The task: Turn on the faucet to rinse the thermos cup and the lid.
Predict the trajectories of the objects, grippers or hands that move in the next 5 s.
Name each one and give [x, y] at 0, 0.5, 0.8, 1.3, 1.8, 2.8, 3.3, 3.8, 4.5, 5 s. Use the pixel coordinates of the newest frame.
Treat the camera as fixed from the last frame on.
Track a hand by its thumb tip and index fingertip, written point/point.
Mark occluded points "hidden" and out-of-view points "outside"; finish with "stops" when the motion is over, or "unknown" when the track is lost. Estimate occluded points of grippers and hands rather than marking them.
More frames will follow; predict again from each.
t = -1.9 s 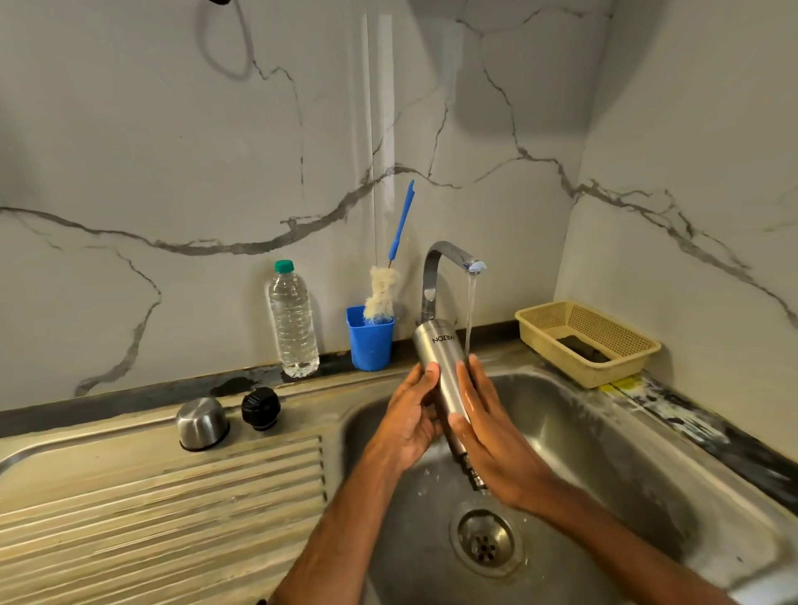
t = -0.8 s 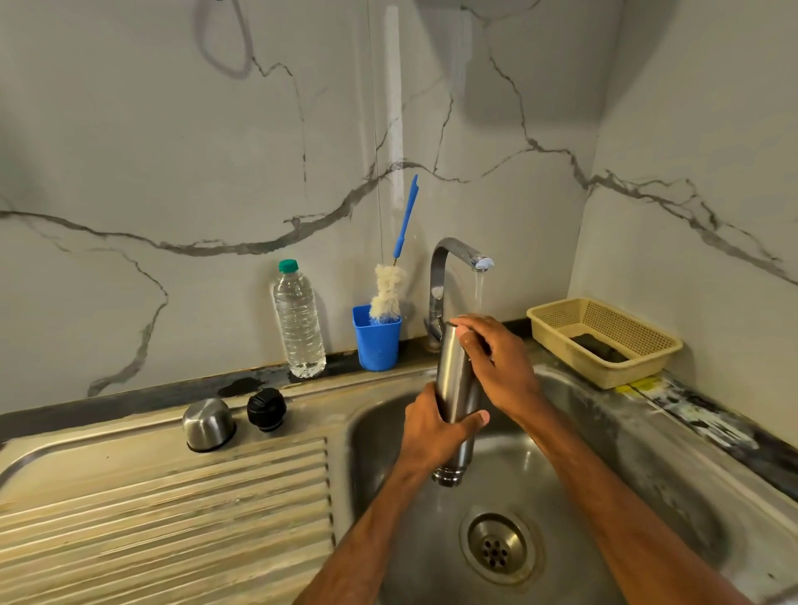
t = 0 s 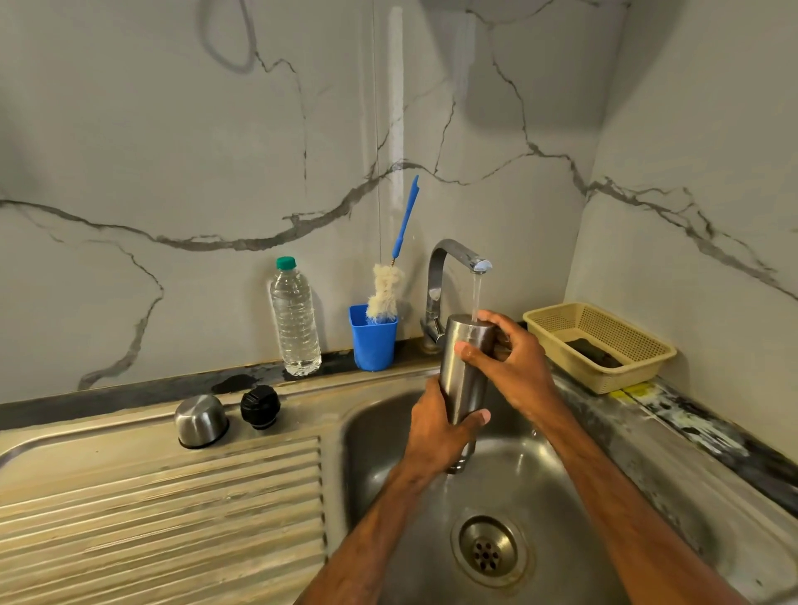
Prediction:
stainless steel thermos bottle: [464, 389] [459, 394] [456, 393] [458, 392] [459, 395] [474, 395] [465, 397] [478, 386] [483, 426] [502, 429]
left hand: [487, 412]/[451, 378] [480, 421]/[444, 389] [478, 422]/[441, 389] [482, 423]/[446, 391] [480, 423]/[445, 393] [503, 423]/[463, 384] [484, 417]/[460, 381] [481, 425]/[471, 402] [442, 360]/[433, 368] [483, 351]/[475, 362]
right hand: [458, 348]/[476, 312] [471, 331]/[461, 317] [468, 335]/[462, 318] [468, 340]/[457, 317] [465, 342]/[469, 320] [478, 317]/[479, 321] [471, 332]/[463, 330] [497, 314]/[494, 321] [485, 454]/[490, 419] [475, 439]/[496, 404]

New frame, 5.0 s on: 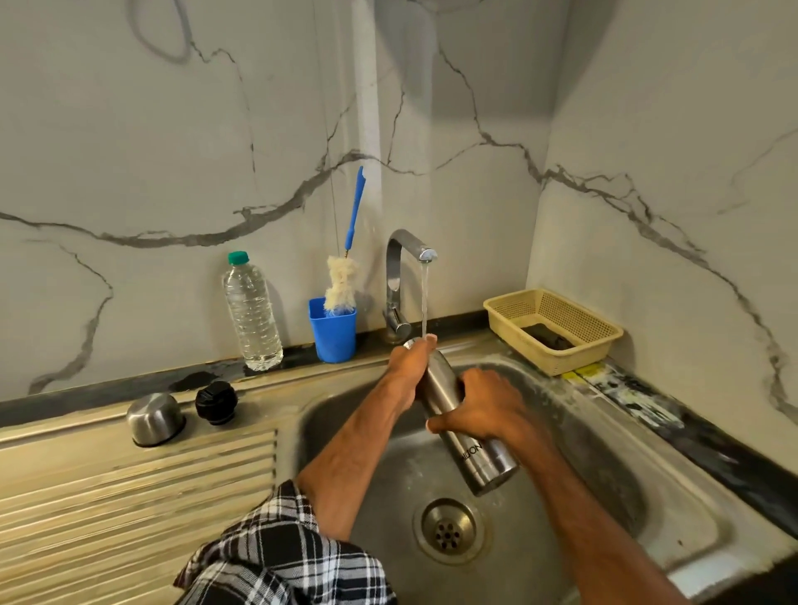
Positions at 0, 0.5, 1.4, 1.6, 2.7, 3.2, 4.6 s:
stainless steel thermos bottle: [456, 413] [449, 416] [440, 408] [450, 411] [456, 407] [455, 411] [411, 370]
left hand: [438, 339]/[432, 350] [425, 340]/[419, 348] [425, 334]/[419, 338] [427, 345]/[416, 345] [411, 349]/[416, 343] [405, 328]/[410, 322] [390, 449]/[373, 398]
right hand: [428, 425]/[452, 389] [423, 419]/[443, 399] [418, 410]/[435, 398] [423, 429]/[441, 389] [433, 424]/[452, 384] [434, 427]/[453, 386] [398, 396]/[370, 375]

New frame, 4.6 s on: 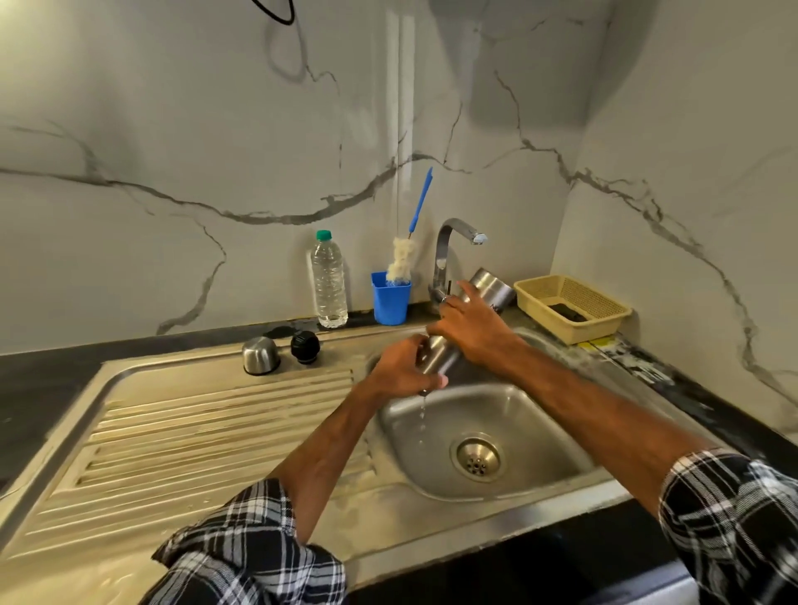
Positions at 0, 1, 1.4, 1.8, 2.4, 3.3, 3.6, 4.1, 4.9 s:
stainless steel thermos bottle: [465, 324] [422, 276] [414, 372] [341, 269] [336, 296] stops
black thermos stopper lid: [304, 347] [304, 347] [304, 347] [304, 347] [304, 347] [308, 345] [316, 347] [413, 331] [458, 336]
left hand: [447, 381]/[431, 347] [425, 352]/[400, 325] [329, 365]/[331, 357] [300, 346]/[291, 333] [303, 360]/[291, 335] [312, 354]/[303, 335] [325, 359]/[311, 332] [414, 346]/[406, 314] [453, 289]/[448, 284]
right hand: [453, 344]/[431, 328] [398, 296]/[428, 261] [395, 389]/[419, 352] [318, 288]/[351, 254] [315, 312]/[346, 281] [312, 317]/[343, 293] [336, 308]/[359, 311] [415, 331]/[410, 330] [448, 339]/[459, 331]

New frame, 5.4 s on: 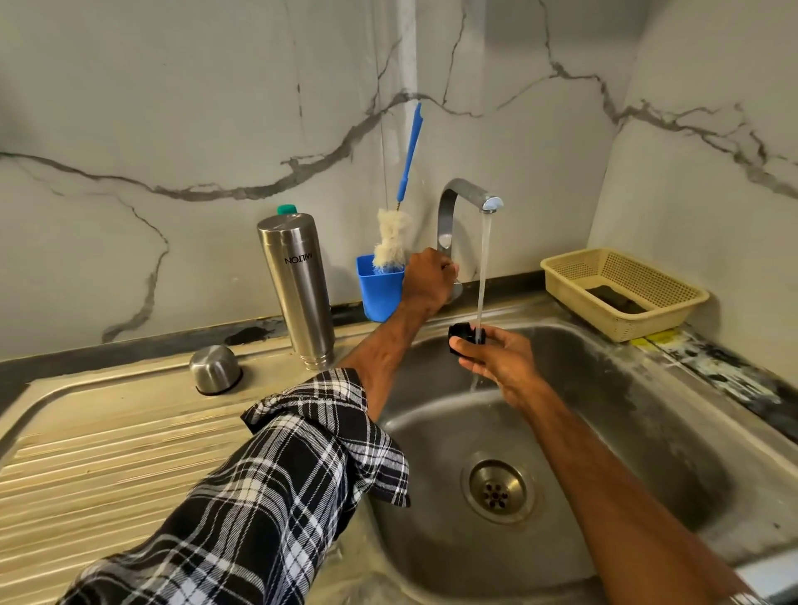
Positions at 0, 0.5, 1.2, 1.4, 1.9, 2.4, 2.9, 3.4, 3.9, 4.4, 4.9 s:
black thermos stopper lid: [466, 339] [478, 341] [477, 337] [468, 337] [479, 342] [474, 336] [472, 334] [480, 342] [472, 340] [478, 325] [474, 327]
left hand: [453, 271]/[452, 276] [451, 331]/[460, 334] [452, 344]/[468, 352] [459, 342]/[470, 342] [471, 347]/[467, 328] [474, 343]/[461, 325] [456, 337]/[458, 320] [451, 345]/[454, 333] [458, 342]/[459, 327] [452, 343]/[449, 326] [457, 347]/[458, 334]
right hand: [453, 344]/[466, 332] [463, 339]/[485, 329] [456, 356]/[465, 322] [464, 350]/[460, 322] [491, 343]/[484, 325] [491, 337]/[480, 321] [466, 335]/[472, 330] [470, 342]/[486, 323] [468, 343]/[476, 332] [464, 343]/[477, 313] [459, 346]/[469, 320]

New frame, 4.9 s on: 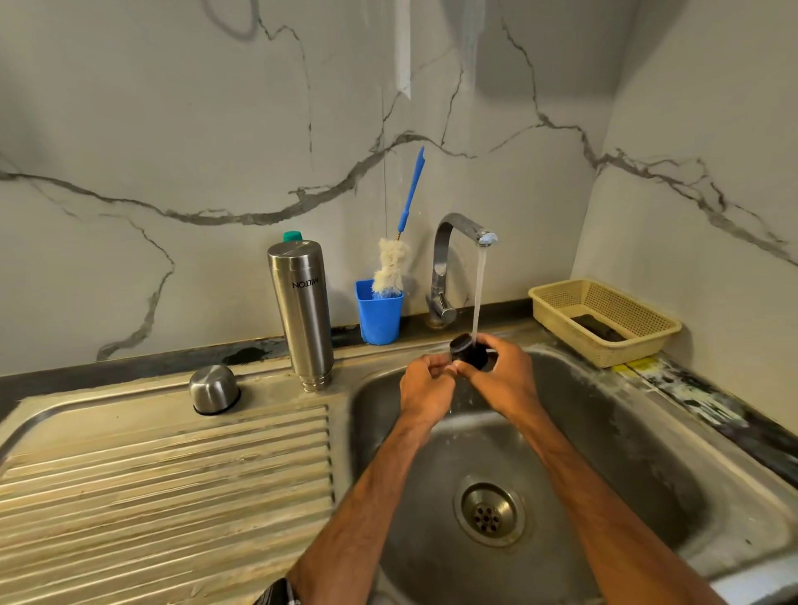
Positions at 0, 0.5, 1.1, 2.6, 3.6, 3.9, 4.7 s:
black thermos stopper lid: [469, 352] [468, 363] [478, 350] [479, 349] [463, 363] [476, 363] [486, 360]
left hand: [451, 370]/[452, 357] [446, 364]/[454, 366] [449, 367]/[455, 360] [467, 330]/[487, 347] [444, 340]/[450, 362] [463, 348]/[466, 344] [470, 356]/[468, 369]
right hand: [454, 369]/[463, 345] [460, 367]/[475, 344] [465, 357]/[481, 338] [478, 348]/[472, 343] [467, 360]/[461, 360] [478, 358]/[470, 358] [485, 342]/[485, 358]

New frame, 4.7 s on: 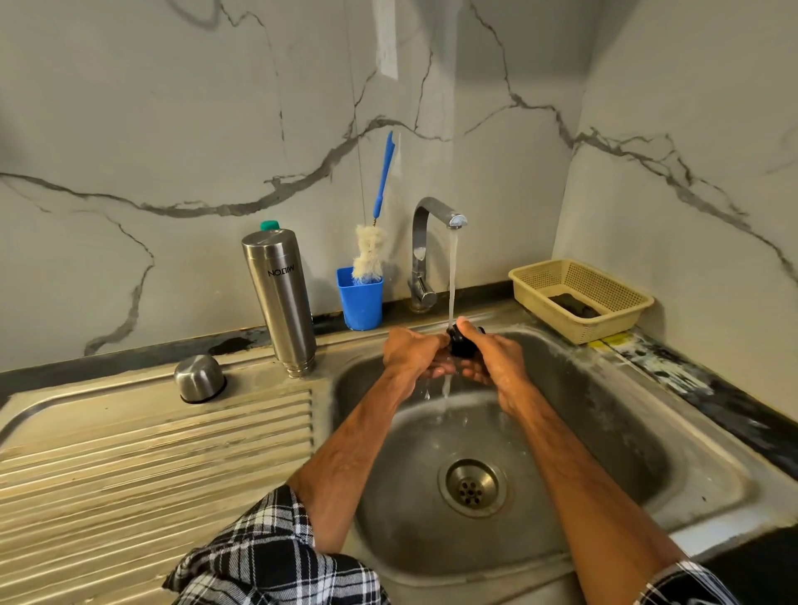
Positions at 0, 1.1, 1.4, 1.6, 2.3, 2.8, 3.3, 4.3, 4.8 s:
black thermos stopper lid: [464, 341] [460, 340] [458, 341] [457, 339] [457, 339] [455, 330] [447, 340] [454, 343] [445, 348]
left hand: [448, 337]/[447, 350] [447, 328]/[442, 334] [445, 326]/[437, 325] [445, 323]/[438, 321] [440, 356]/[440, 366] [431, 325]/[438, 334] [436, 333]/[450, 341] [418, 316]/[423, 288] [414, 328]/[427, 309]
right hand: [461, 323]/[463, 338] [460, 322]/[456, 343] [459, 329]/[454, 338] [459, 327]/[453, 337] [442, 338]/[458, 322] [433, 338]/[442, 318] [439, 332]/[434, 311] [452, 328]/[455, 321] [428, 346]/[444, 331]

